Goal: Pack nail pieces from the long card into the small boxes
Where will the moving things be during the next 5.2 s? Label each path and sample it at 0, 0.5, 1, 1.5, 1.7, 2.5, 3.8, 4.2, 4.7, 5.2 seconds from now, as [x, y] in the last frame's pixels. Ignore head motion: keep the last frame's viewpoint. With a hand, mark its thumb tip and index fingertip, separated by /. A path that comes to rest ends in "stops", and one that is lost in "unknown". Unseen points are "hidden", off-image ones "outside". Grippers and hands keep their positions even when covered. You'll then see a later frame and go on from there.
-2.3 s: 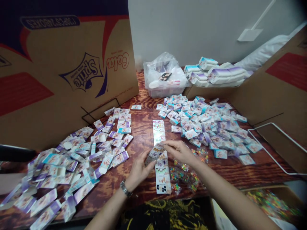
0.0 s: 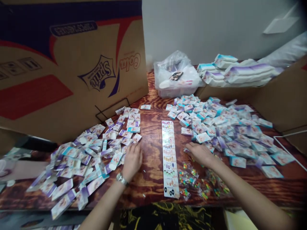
small white and purple box: hidden hidden [152, 152] [154, 156] [154, 157] [160, 163] [203, 212] outside outside outside
long nail piece card: [187, 150] [187, 150] [181, 157] [168, 159] [165, 161] hidden hidden hidden hidden hidden
clear packet of colorful beads: hidden hidden hidden hidden hidden hidden [215, 213] outside outside hidden
left hand: [142, 151]/[144, 144] [141, 140]/[144, 136] [151, 148]/[149, 138] [154, 154]/[153, 148] [154, 156]/[154, 149] [163, 170]/[164, 156] [192, 210]/[205, 199] [211, 227]/[236, 225] outside outside
right hand: [190, 151]/[188, 149] [186, 151]/[181, 148] [178, 157]/[176, 155] [169, 161]/[168, 158] [168, 162]/[164, 160] [172, 166]/[166, 166] [223, 222]/[220, 210] outside outside outside

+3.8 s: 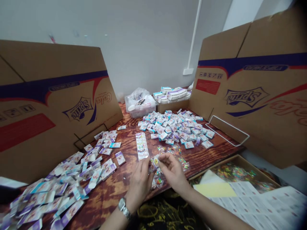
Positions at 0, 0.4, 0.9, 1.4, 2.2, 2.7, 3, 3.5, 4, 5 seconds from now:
small white and purple box: [152, 165] [165, 169] [175, 169] [172, 169] [144, 158] [140, 151] [142, 148] hidden hidden hidden
long nail piece card: hidden hidden hidden hidden hidden hidden [139, 154] [143, 158] [137, 148] [136, 158]
clear packet of colorful beads: [156, 161] [168, 167] [179, 165] hidden hidden hidden hidden hidden hidden hidden
left hand: [150, 171]/[152, 158] [160, 175]/[165, 161] [170, 172]/[175, 159] [171, 175]/[175, 161] [143, 164]/[142, 149] [140, 159]/[136, 145] [141, 159]/[135, 145] [145, 172]/[144, 162] [135, 155]/[137, 156] [136, 156]/[136, 154]
right hand: [158, 162]/[159, 159] [172, 168]/[171, 165] [183, 174]/[178, 169] [178, 168]/[176, 159] [146, 154]/[146, 153] [141, 157]/[139, 146] [146, 143]/[146, 140] [142, 157]/[138, 147] [139, 141]/[134, 142] [137, 162]/[135, 158]

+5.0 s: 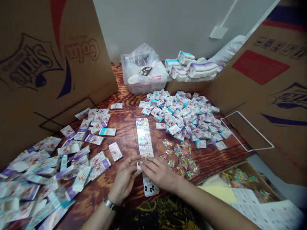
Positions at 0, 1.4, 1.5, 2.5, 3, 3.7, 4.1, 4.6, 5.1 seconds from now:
small white and purple box: [115, 151] [129, 160] [131, 161] [135, 163] [139, 164] [140, 163] [140, 163] [139, 162] [141, 159]
long nail piece card: [141, 165] [140, 155] [140, 156] hidden hidden hidden hidden hidden hidden
clear packet of colorful beads: hidden [143, 151] [143, 153] [144, 155] [144, 155] [142, 159] [141, 159] [140, 158] [142, 155]
left hand: [141, 165]/[140, 158] [123, 158]/[129, 155] [124, 158]/[130, 156] [129, 160]/[134, 155] [143, 170]/[141, 155] [139, 167]/[141, 152] [138, 167]/[139, 152] [138, 166]/[138, 152] [136, 165]/[140, 151]
right hand: [143, 172]/[140, 166] [151, 157]/[143, 155] [150, 160]/[142, 159] [145, 155]/[144, 154] [144, 155]/[145, 152] [147, 161]/[139, 159] [146, 158]/[143, 155] [146, 158]/[141, 155] [146, 156]/[142, 152]

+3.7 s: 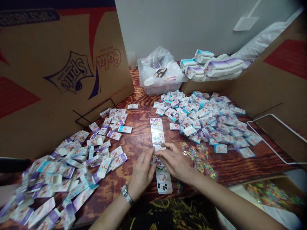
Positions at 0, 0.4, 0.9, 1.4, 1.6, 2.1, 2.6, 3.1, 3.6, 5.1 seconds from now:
small white and purple box: [154, 160] [154, 160] [154, 159] [155, 156] [153, 156] [157, 154] [156, 152] [154, 155] [153, 156] [150, 159]
left hand: [153, 163]/[155, 149] [152, 163]/[153, 149] [152, 162]/[153, 149] [151, 161]/[154, 148] [150, 160]/[152, 147] [150, 161]/[155, 149] [153, 160]/[155, 150] [150, 161]/[154, 149] [152, 160]/[150, 145] [151, 163]/[145, 149]
right hand: [161, 158]/[154, 155] [160, 155]/[157, 152] [160, 155]/[155, 152] [160, 154]/[156, 149] [161, 152]/[159, 146] [160, 154]/[155, 149] [163, 155]/[158, 154] [158, 154]/[154, 150] [157, 155]/[151, 152] [154, 158]/[153, 150]

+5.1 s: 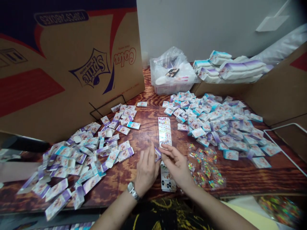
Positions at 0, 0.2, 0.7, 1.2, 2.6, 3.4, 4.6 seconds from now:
small white and purple box: [157, 154] [156, 156] [151, 156] hidden hidden hidden hidden
long nail piece card: hidden hidden [164, 143] [164, 143] [156, 157] [167, 160] [187, 152]
stack of long nail cards: [166, 154] [166, 154] [166, 154] [166, 154] [166, 154] [166, 154] [152, 154]
left hand: [158, 158]/[154, 143] [157, 160]/[153, 144] [150, 162]/[146, 147] [160, 166]/[160, 154] [158, 159]/[158, 153] [164, 163]/[164, 157] [159, 164]/[161, 157]
right hand: [162, 153]/[161, 145] [160, 156]/[160, 149] [152, 163]/[147, 148] [189, 129]/[188, 121] [159, 161]/[156, 158] [174, 159]/[171, 159] [186, 152]/[185, 152]

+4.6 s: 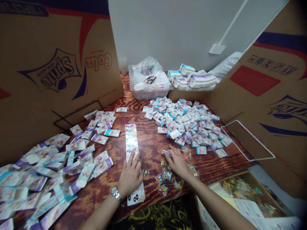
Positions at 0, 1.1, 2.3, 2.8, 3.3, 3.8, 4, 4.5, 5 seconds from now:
small white and purple box: hidden hidden [120, 179] [128, 169] [126, 171] [129, 170] [129, 169] [129, 165] [131, 167]
small white box with open flap: hidden [111, 165] [108, 156] stops
long nail piece card: [166, 153] [148, 154] [123, 172] hidden hidden hidden hidden hidden hidden
stack of long nail cards: [133, 161] [127, 163] stops
clear packet of colorful beads: hidden hidden [127, 169] [131, 163] [127, 168] hidden hidden hidden hidden
left hand: [141, 170]/[143, 162] [106, 171]/[111, 159] [121, 164]/[129, 171] [128, 175]/[126, 161] [127, 175]/[125, 159] [127, 175]/[130, 163] [128, 175]/[130, 162] [130, 173]/[127, 157] [128, 173]/[128, 158]
right hand: [166, 154]/[165, 154] [148, 154]/[148, 152] [133, 173]/[124, 171] [133, 161]/[133, 157] [133, 169]/[128, 167] [133, 166]/[131, 160] [132, 165]/[129, 163] [134, 168]/[129, 160] [135, 168]/[133, 162]

